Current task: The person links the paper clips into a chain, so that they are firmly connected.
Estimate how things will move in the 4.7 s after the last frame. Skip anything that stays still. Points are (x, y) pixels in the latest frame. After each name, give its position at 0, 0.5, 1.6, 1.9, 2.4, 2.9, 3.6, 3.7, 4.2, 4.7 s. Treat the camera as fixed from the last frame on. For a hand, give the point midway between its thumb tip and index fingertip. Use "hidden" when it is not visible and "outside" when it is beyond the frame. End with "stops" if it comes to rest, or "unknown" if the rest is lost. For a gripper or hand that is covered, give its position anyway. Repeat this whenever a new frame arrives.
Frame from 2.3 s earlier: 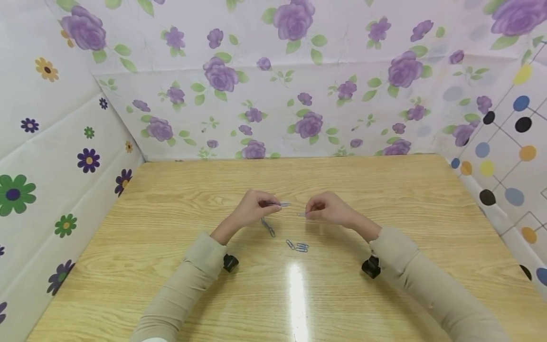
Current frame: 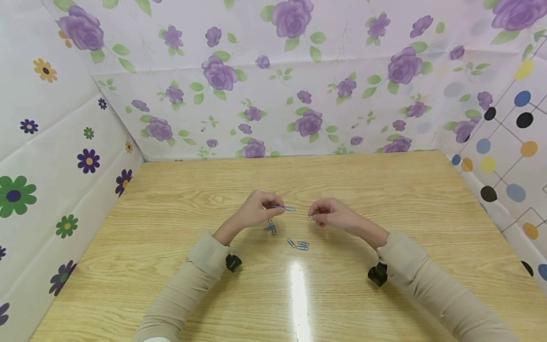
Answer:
blue paper clip: (311, 217) (319, 216) (322, 224) (322, 217) (326, 220) (327, 214) (322, 215) (321, 211) (306, 209) (300, 206)
right hand: (307, 215) (314, 212) (314, 221) (312, 220) (315, 224) (316, 216) (321, 220) (320, 218) (309, 211) (303, 209)

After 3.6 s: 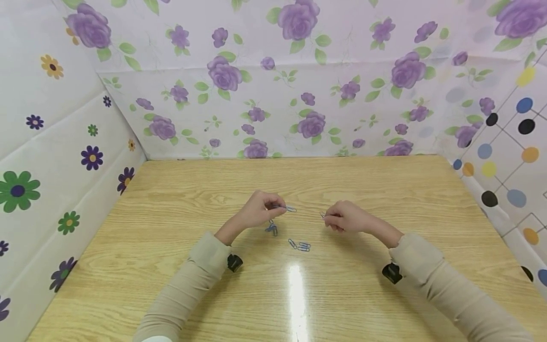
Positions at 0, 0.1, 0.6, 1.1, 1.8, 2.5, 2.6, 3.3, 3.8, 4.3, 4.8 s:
blue paper clip: (324, 217) (323, 213) (308, 210) (302, 207) stops
right hand: (323, 222) (322, 219) (311, 213) (305, 210) stops

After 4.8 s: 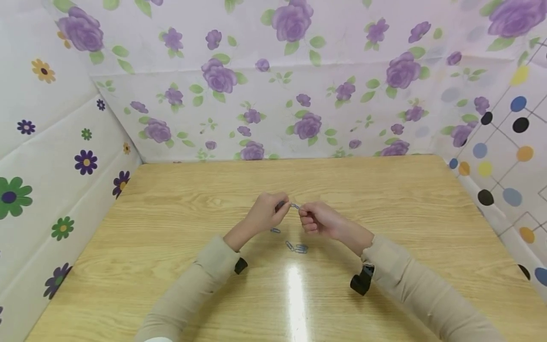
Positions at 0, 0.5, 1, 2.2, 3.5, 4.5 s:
right hand: (300, 212) (298, 209) (299, 209) (299, 212) (305, 232) (300, 245)

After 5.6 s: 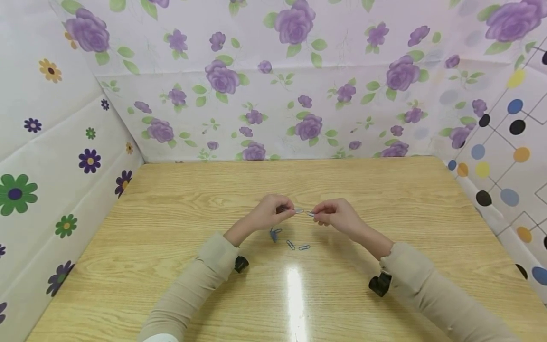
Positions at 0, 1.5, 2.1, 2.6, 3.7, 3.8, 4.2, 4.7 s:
blue paper clip: (313, 215) (305, 207) (304, 203) (308, 199) (312, 209) (309, 210) stops
right hand: (310, 213) (302, 208) (302, 205) (306, 197) (307, 208) stops

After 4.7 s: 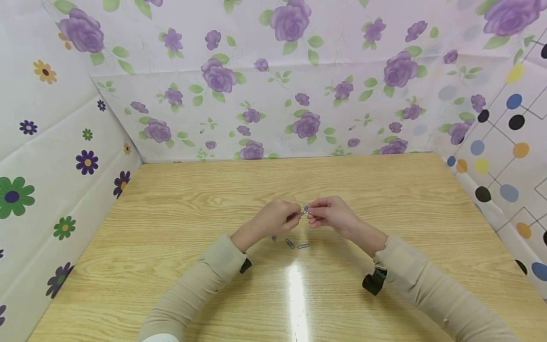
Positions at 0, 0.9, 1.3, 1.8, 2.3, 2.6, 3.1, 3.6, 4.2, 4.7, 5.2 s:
chain of blue paper clips: (273, 237) (273, 237) (297, 210) (299, 210) (300, 208) (299, 208) (301, 207) (300, 206) (296, 204) (277, 227) (277, 230)
left hand: (294, 216) (293, 214) (294, 211) (292, 212) (293, 210) (293, 211) (293, 211) (293, 211) (290, 209) (291, 206) (298, 205)

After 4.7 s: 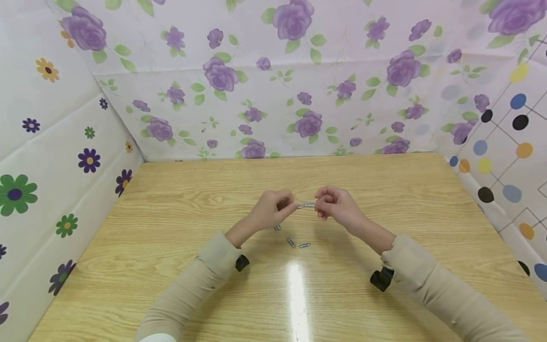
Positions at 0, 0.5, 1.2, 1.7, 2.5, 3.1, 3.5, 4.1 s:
blue paper clip: (304, 245) (304, 245) (304, 245) (304, 245) (311, 224) (321, 219) (322, 216) (315, 212)
right hand: (311, 201) (310, 202) (312, 224) (302, 241) (307, 225) (313, 217) (314, 213) (313, 212)

